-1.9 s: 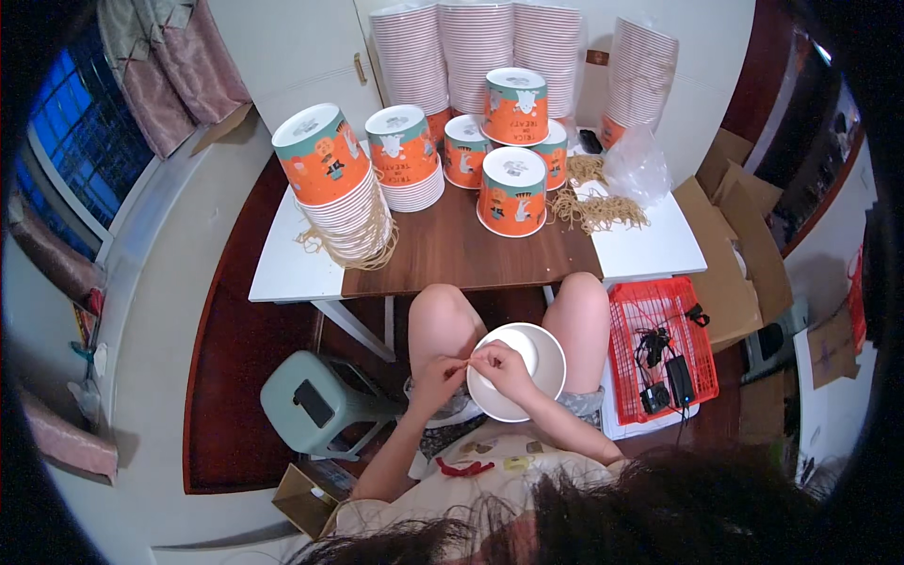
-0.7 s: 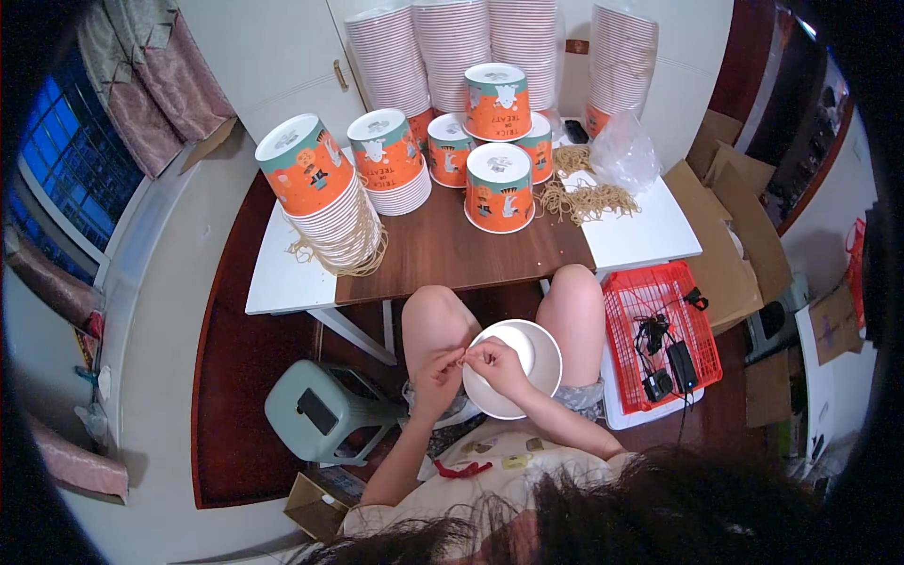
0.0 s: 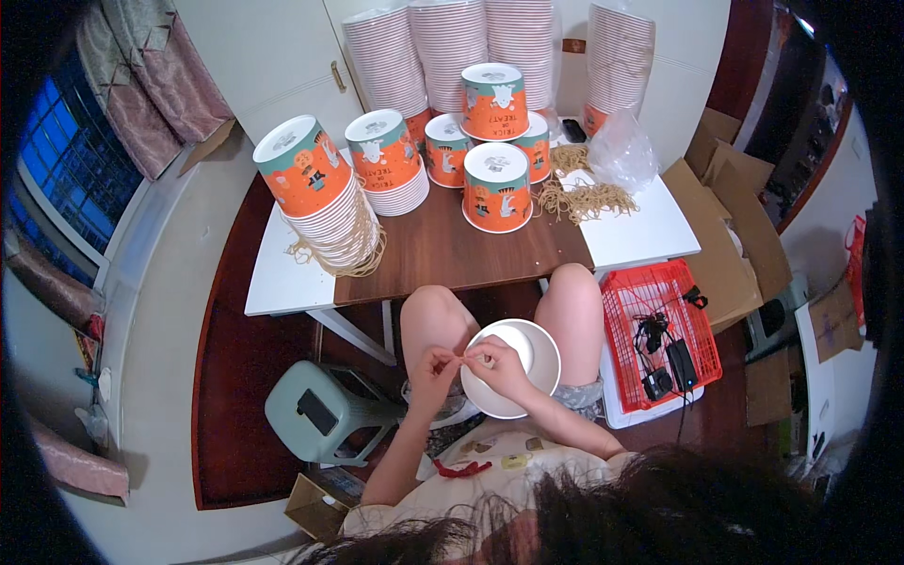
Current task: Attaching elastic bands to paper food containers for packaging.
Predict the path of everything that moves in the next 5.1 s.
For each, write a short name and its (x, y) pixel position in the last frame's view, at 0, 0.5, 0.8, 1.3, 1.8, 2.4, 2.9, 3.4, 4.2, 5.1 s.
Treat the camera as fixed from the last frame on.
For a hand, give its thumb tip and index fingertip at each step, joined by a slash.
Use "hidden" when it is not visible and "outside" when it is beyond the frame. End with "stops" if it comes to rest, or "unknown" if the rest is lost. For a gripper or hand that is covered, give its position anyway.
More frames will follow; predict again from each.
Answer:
tan elastic cord: (462, 359) (463, 361) (464, 360) (468, 356) (464, 357) (459, 359) (502, 396) (500, 402) (471, 405) (550, 372)
left hand: (456, 361)/(451, 356) (458, 360)/(450, 355) (458, 362)/(450, 353) (465, 362)/(460, 352) (458, 355)/(454, 349) (443, 353)/(435, 348) (458, 410)/(466, 411) (461, 403)/(460, 408) (465, 373)/(459, 380) (516, 337)/(522, 329)
right hand: (468, 361)/(469, 357) (472, 368)/(471, 361) (473, 365)/(472, 360) (477, 361)/(478, 356) (470, 364)/(471, 364) (476, 367)/(477, 367) (476, 423)/(473, 416) (467, 454)/(455, 444) (478, 438)/(473, 438) (581, 375)/(578, 360)

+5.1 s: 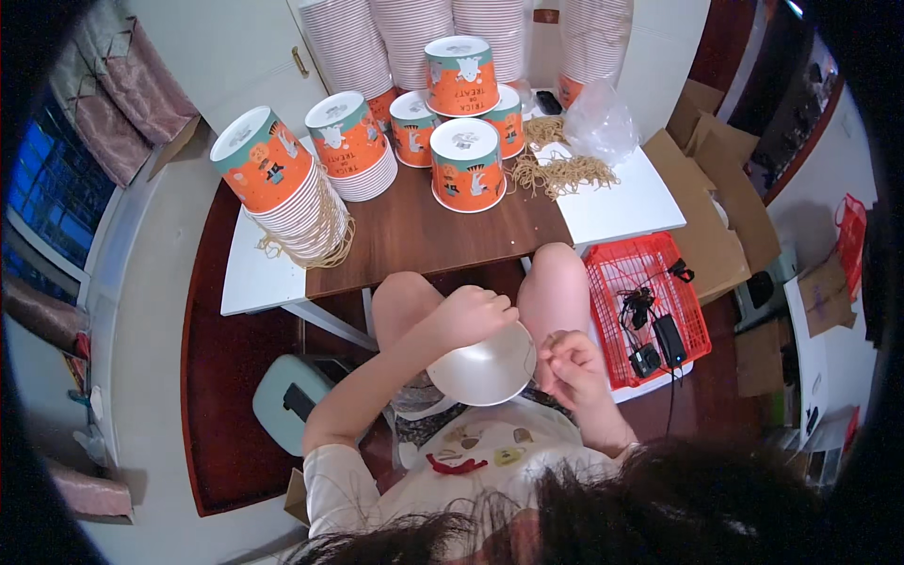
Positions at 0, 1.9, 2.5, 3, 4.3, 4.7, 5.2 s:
orange Halloween paper bucket: (483, 362) (483, 348) (485, 347) (485, 347) (485, 344) (488, 343) (487, 331)
tan elastic cord: (528, 362) (488, 362) (498, 357) (499, 357) (449, 331) (454, 333) (447, 326)
left hand: (494, 322)/(500, 314) (439, 401)/(431, 402) (427, 388)/(421, 383) (431, 383)/(431, 370) (444, 331)/(441, 325) (446, 335)/(447, 336) (430, 330)/(429, 332)
right hand: (562, 364)/(558, 349) (449, 400)/(448, 392) (446, 373)/(449, 368) (442, 375)/(444, 369) (470, 331)/(459, 322) (460, 329)/(450, 327) (468, 336)/(469, 333)

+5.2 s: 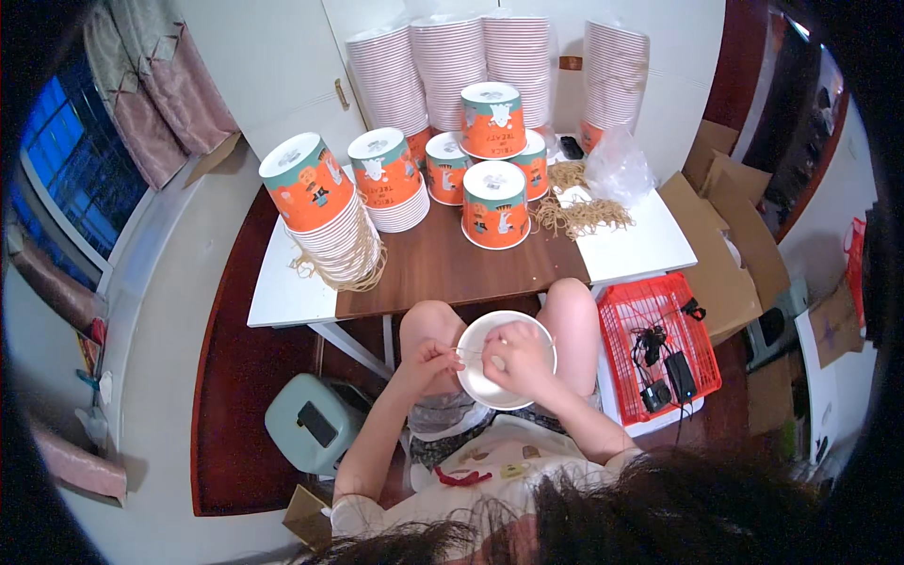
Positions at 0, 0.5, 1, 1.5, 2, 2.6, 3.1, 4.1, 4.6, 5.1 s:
tan elastic cord: (469, 352) (461, 362) stops
left hand: (452, 356)/(451, 357) (457, 364)/(449, 361) (447, 369)/(442, 361) (452, 377)/(451, 368) (454, 371)/(456, 364) (458, 369)/(458, 364) (456, 370)/(460, 371) (456, 373)/(460, 367) (460, 373)/(461, 372) (448, 359)/(446, 356)
right hand: (488, 362)/(489, 358) (463, 377)/(462, 369) (462, 370)/(465, 368) (461, 370)/(465, 367) (462, 369)/(468, 366) stops

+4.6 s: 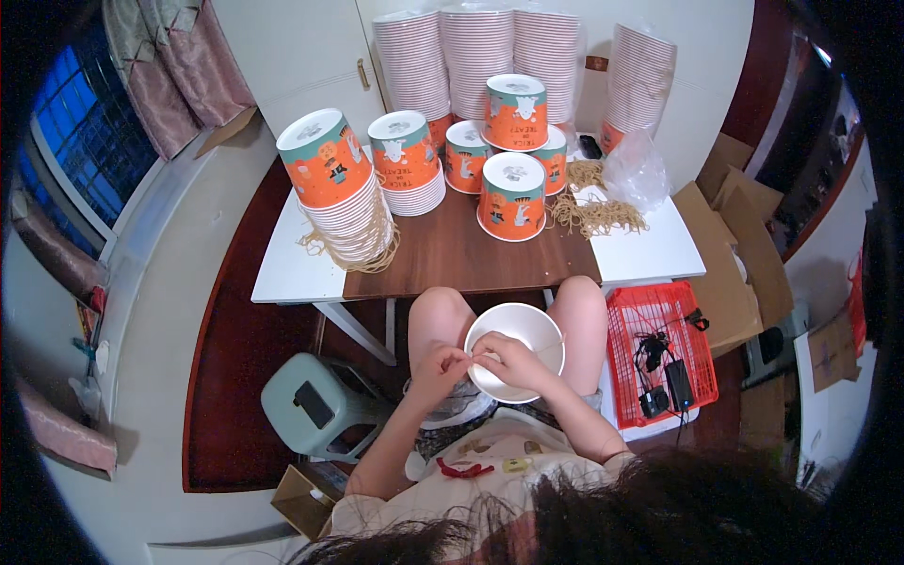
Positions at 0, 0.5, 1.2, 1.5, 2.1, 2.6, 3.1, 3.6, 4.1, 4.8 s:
tan elastic cord: (470, 357) (467, 355) (469, 360) (472, 355) (471, 354) (480, 357) (489, 331) (486, 330) (486, 382) (490, 395)
left hand: (467, 362)/(467, 362) (456, 347)/(455, 344) (466, 364)/(463, 358) (469, 359)/(467, 357) (461, 347)/(458, 345) (465, 355)/(465, 351) (481, 341)/(480, 331) (471, 348)/(466, 344) (454, 368)/(452, 367) (459, 378)/(461, 383)
right hand: (477, 359)/(479, 355) (476, 360)/(477, 361) (475, 360)/(477, 359) (480, 356)/(480, 354) (486, 360)/(485, 358) (498, 363)/(500, 359) (498, 332)/(494, 316) (501, 324)/(501, 304) (519, 407)/(508, 386) (448, 443)/(450, 431)

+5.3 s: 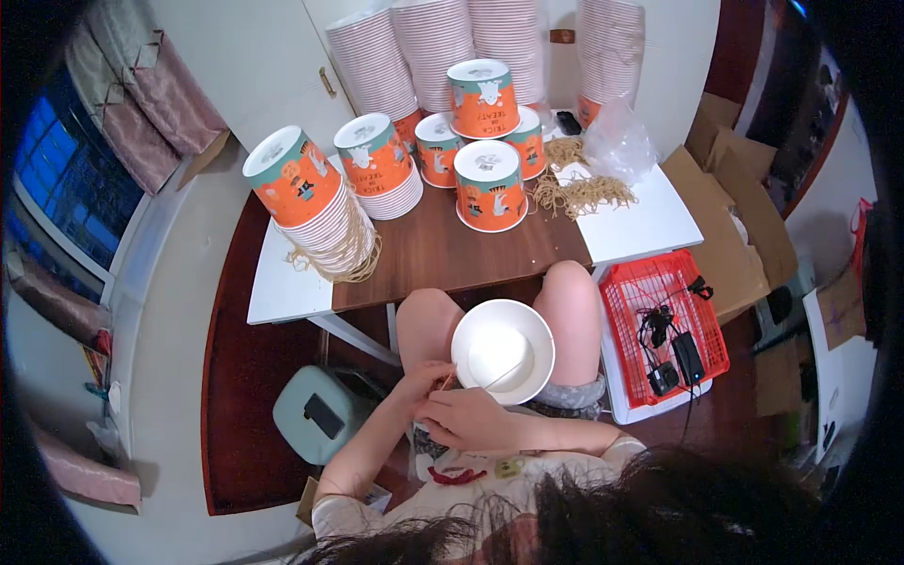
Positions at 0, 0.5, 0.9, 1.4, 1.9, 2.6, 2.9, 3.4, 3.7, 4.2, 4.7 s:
orange Halloween paper bucket: (503, 350) (508, 345) (295, 153) (246, 126) (271, 142) (290, 175) stops
orange Halloween paper bucket: (490, 186) (490, 186) (490, 186) (490, 186) (490, 186) (490, 186) (489, 185) (471, 247) (485, 308) (497, 333) (497, 335)
tan elastic cord: (497, 379) (462, 394) (401, 245) (308, 179) (335, 197) (350, 229) hidden hidden hidden hidden hidden
tan elastic cord: hidden hidden hidden hidden hidden hidden hidden hidden hidden (546, 202) (549, 82)
left hand: (454, 365)/(454, 372) (464, 346)/(455, 349) (276, 232)/(266, 231) (231, 175)/(230, 177) (247, 190)/(244, 186) (300, 165)/(285, 150) (321, 180)/(297, 154) (425, 272)/(407, 238) (439, 311)/(441, 298) (459, 331)/(461, 318) (454, 338)/(453, 320)
right hand: (431, 425)/(429, 415) (465, 435)/(466, 420) (397, 339)/(390, 324) (327, 217)/(320, 208) (333, 239)/(324, 227) (365, 260)/(359, 252) (475, 186)/(476, 172) (494, 192)/(493, 192) (528, 205)/(530, 206) (526, 182)/(529, 182) (543, 25)/(539, 33)

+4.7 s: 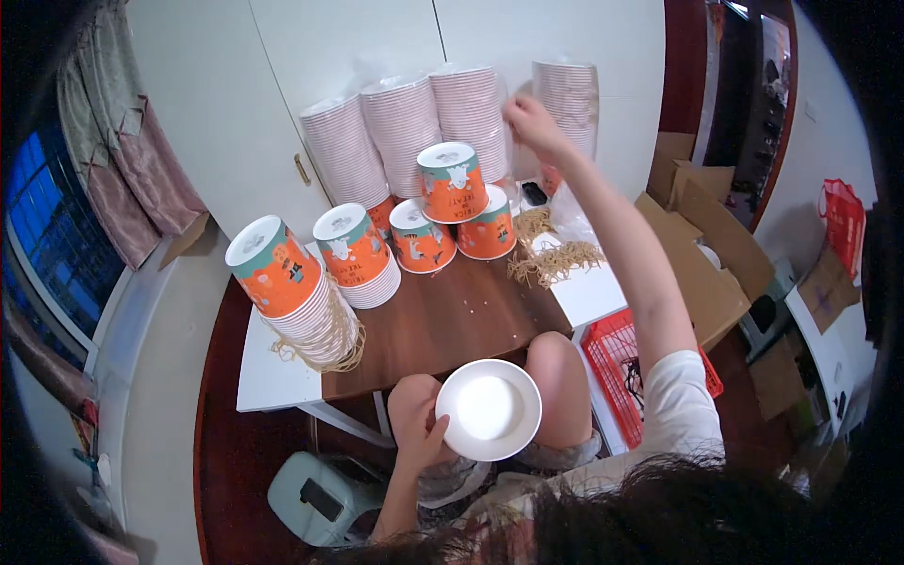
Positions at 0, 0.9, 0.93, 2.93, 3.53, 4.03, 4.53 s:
tan elastic cord: (511, 162) (474, 214) (471, 211) (405, 296) (453, 270) (470, 282) (424, 305)
left hand: (446, 417)/(442, 401) (467, 334)/(457, 307) (477, 324)/(467, 297) (407, 200)/(425, 197) (342, 233)/(352, 229) (324, 239)/(329, 240) (395, 279)/(398, 284)
right hand: (502, 106)/(499, 115) (448, 175)/(445, 182) (440, 168)/(437, 175) (445, 310)/(444, 267) (521, 269)/(527, 269) (552, 265)/(555, 263) (479, 277)/(483, 271)

